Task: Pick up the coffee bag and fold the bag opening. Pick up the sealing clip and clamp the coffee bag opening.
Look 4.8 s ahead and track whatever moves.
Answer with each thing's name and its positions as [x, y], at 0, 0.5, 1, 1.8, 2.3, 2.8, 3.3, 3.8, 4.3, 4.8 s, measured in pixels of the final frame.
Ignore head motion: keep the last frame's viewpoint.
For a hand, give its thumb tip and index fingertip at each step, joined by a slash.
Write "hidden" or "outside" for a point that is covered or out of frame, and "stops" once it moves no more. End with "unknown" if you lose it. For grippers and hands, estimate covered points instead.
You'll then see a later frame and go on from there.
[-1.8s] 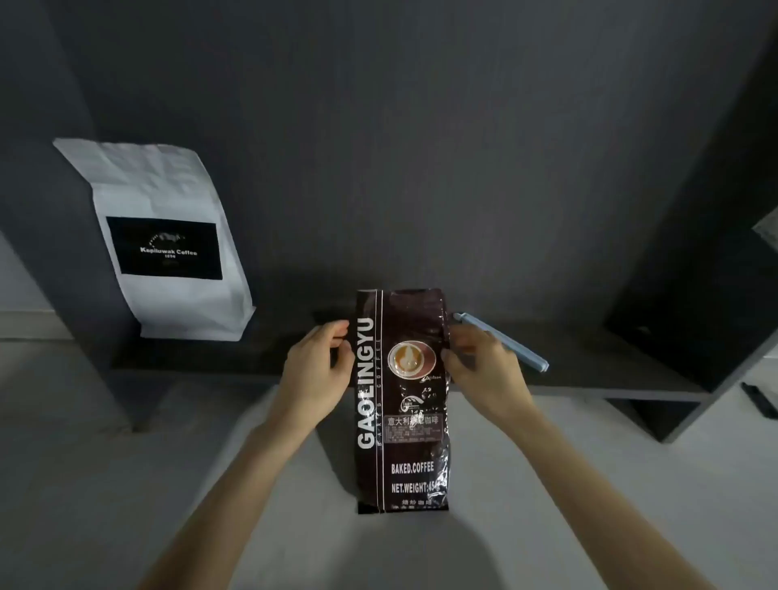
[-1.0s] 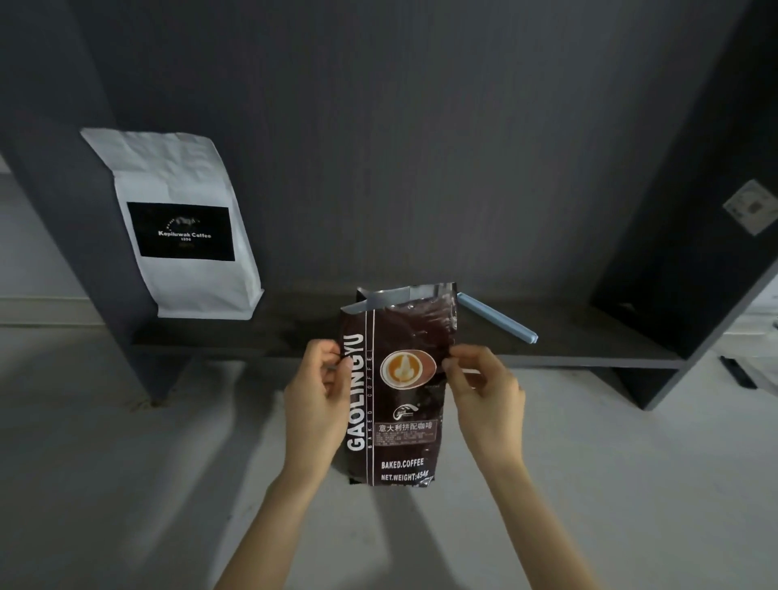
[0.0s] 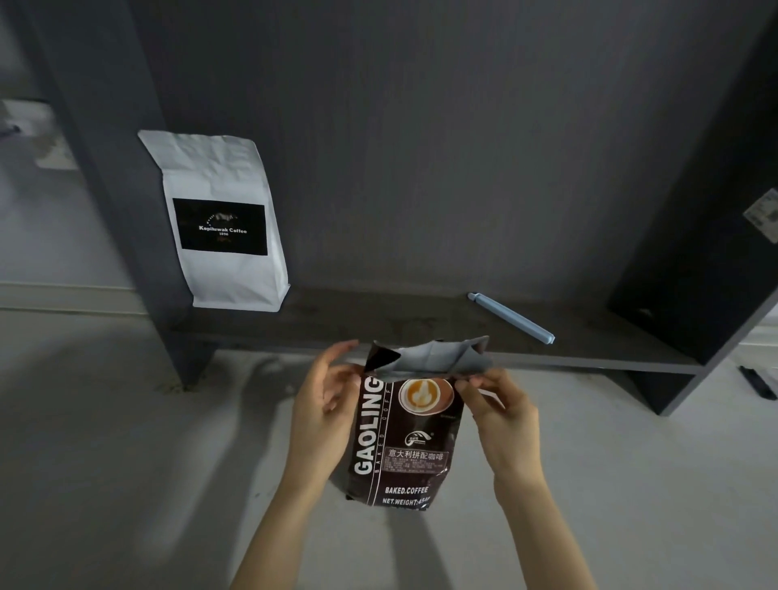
dark brown coffee bag: [408, 431] [404, 442] [404, 435] [420, 429] [415, 420] [416, 416] [416, 419] [419, 428] [421, 435] [422, 434]
light blue sealing clip: [512, 317] [512, 317] [512, 317] [512, 317] [512, 317] [510, 318] [490, 313] [444, 385] [446, 404] [452, 413]
left hand: [357, 374]/[360, 344] [353, 377]/[372, 382] [370, 407]/[371, 364] [385, 391]/[384, 377] [378, 383]/[381, 359] [379, 382]/[387, 360] [380, 386]/[381, 354] [384, 393]/[386, 379] [382, 379]/[393, 387] [383, 383]/[395, 396]
right hand: [459, 380]/[463, 380] [477, 398]/[449, 388] [439, 417]/[454, 365] [459, 404]/[465, 403] [525, 325]/[520, 316] [526, 331]/[527, 318] [511, 330]/[509, 315] [477, 402]/[467, 385] [471, 427]/[467, 404] [474, 435]/[465, 413]

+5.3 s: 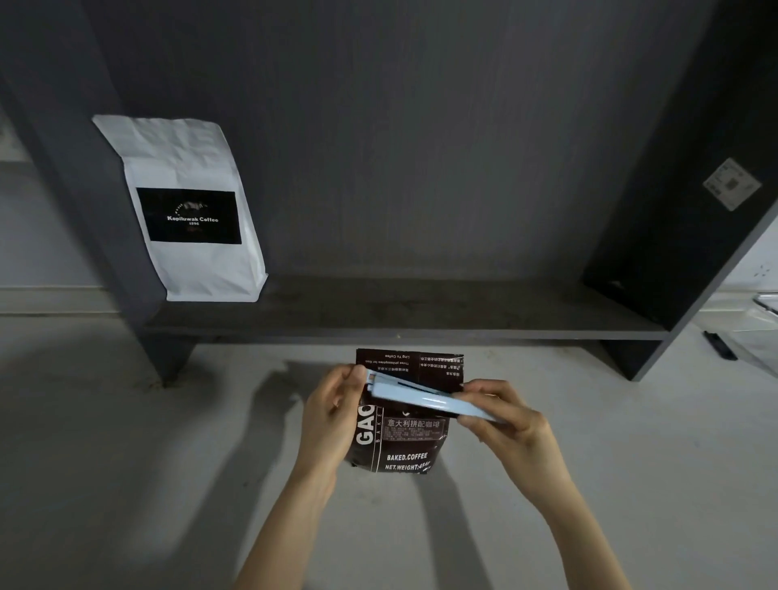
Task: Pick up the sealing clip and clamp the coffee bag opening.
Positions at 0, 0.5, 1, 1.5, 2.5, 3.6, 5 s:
light blue sealing clip: [434, 399] [440, 415] [443, 401] [470, 362] [404, 364] stops
left hand: [365, 363]/[375, 375] [358, 364]/[370, 374] [362, 367]/[370, 368] [362, 388]/[365, 361] [356, 369]/[332, 329] [356, 373]/[352, 358] [355, 387]/[358, 356]
right hand: [457, 418]/[450, 398] [483, 447]/[476, 431] [506, 419]/[488, 415] [527, 380]/[517, 365] [460, 370]/[451, 356] [359, 367]/[364, 352] [446, 348]/[452, 313]

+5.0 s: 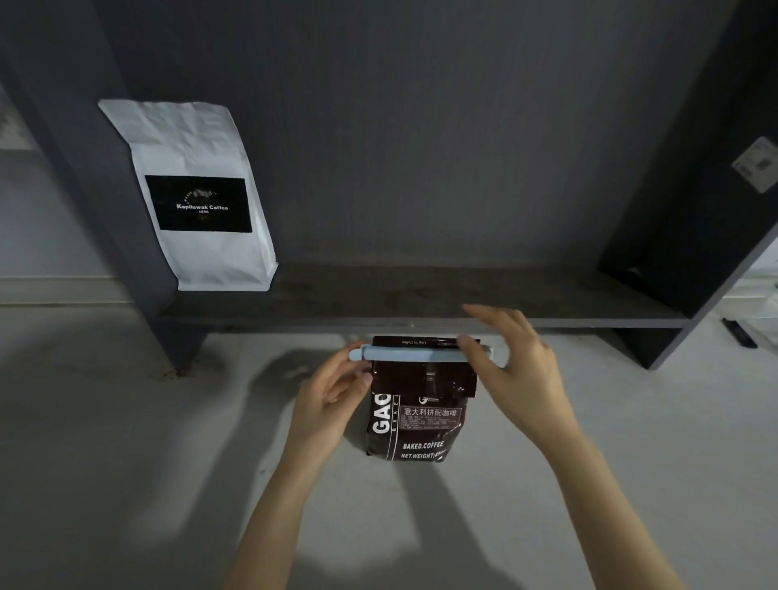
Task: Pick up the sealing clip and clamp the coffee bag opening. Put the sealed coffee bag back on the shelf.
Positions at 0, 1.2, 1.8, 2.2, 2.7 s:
dark brown coffee bag: [419, 400] [384, 288] [319, 217] [326, 226] [326, 221]
light blue sealing clip: [419, 354] [375, 221] [309, 161] [321, 172] [318, 165]
left hand: [372, 377]/[375, 346] [338, 307]/[334, 277] [282, 232]/[274, 218] [286, 240]/[282, 232] [301, 237]/[291, 215]
right hand: [465, 338]/[471, 302] [430, 288]/[427, 280] [360, 219]/[359, 216] [361, 231]/[361, 230] [367, 235]/[363, 205]

